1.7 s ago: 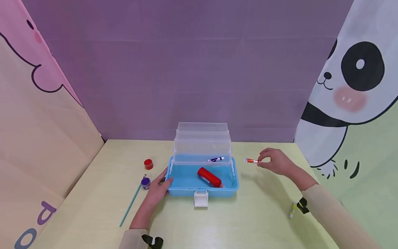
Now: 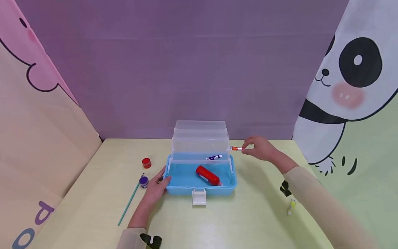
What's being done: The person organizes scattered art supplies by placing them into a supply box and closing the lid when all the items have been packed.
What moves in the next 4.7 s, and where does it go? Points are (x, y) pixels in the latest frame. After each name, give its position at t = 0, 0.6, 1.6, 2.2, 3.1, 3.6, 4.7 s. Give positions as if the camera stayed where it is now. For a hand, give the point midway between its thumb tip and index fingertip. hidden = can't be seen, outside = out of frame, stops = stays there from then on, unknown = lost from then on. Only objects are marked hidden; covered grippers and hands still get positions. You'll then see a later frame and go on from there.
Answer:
orange and white paint tube: (236, 149) (229, 146) (219, 144) (215, 143) (213, 144) (211, 155) (211, 155)
right hand: (236, 151) (229, 148) (219, 146) (216, 145) (214, 147) (216, 143) (240, 161)

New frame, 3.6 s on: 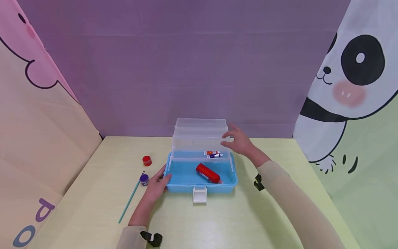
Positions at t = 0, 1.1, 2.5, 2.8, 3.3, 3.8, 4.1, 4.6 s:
yellow and white paint tube: (292, 205) (292, 205) (292, 205) (292, 205) (292, 205) (290, 203) (282, 199) (275, 193)
right hand: (216, 141) (241, 159) (271, 185) (277, 189) (284, 194) (283, 199) (280, 197) (273, 194)

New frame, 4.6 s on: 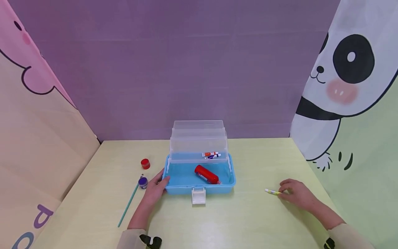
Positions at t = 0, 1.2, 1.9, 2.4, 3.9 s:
yellow and white paint tube: (273, 192) (253, 177) (251, 162) (250, 154) (237, 142)
right hand: (271, 193) (251, 177) (250, 164) (248, 156) (235, 144)

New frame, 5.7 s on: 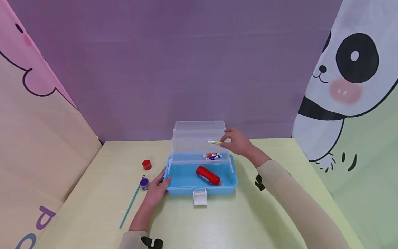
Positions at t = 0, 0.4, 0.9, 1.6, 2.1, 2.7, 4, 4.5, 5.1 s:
yellow and white paint tube: (215, 142) (213, 142) (213, 141) (214, 151) stops
left hand: (164, 171) (164, 171) (164, 170) (165, 170) (165, 170) (165, 170) (164, 170) (164, 171) (146, 173)
right hand: (215, 145) (213, 145) (213, 143) (223, 138) (227, 150) (225, 162) stops

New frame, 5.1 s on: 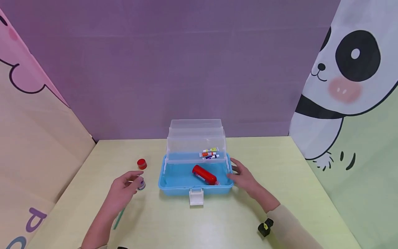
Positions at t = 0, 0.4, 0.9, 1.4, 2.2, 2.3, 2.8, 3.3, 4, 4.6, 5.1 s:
small purple paint jar: (141, 185) (141, 185) (141, 185) (140, 184) (140, 183) (140, 182) (135, 169) (143, 155) (161, 136) (177, 127) (177, 126)
left hand: (139, 173) (130, 174) (136, 179) (138, 182) (139, 181) (138, 179) (133, 167) (141, 153) (158, 134) (175, 127) (174, 126)

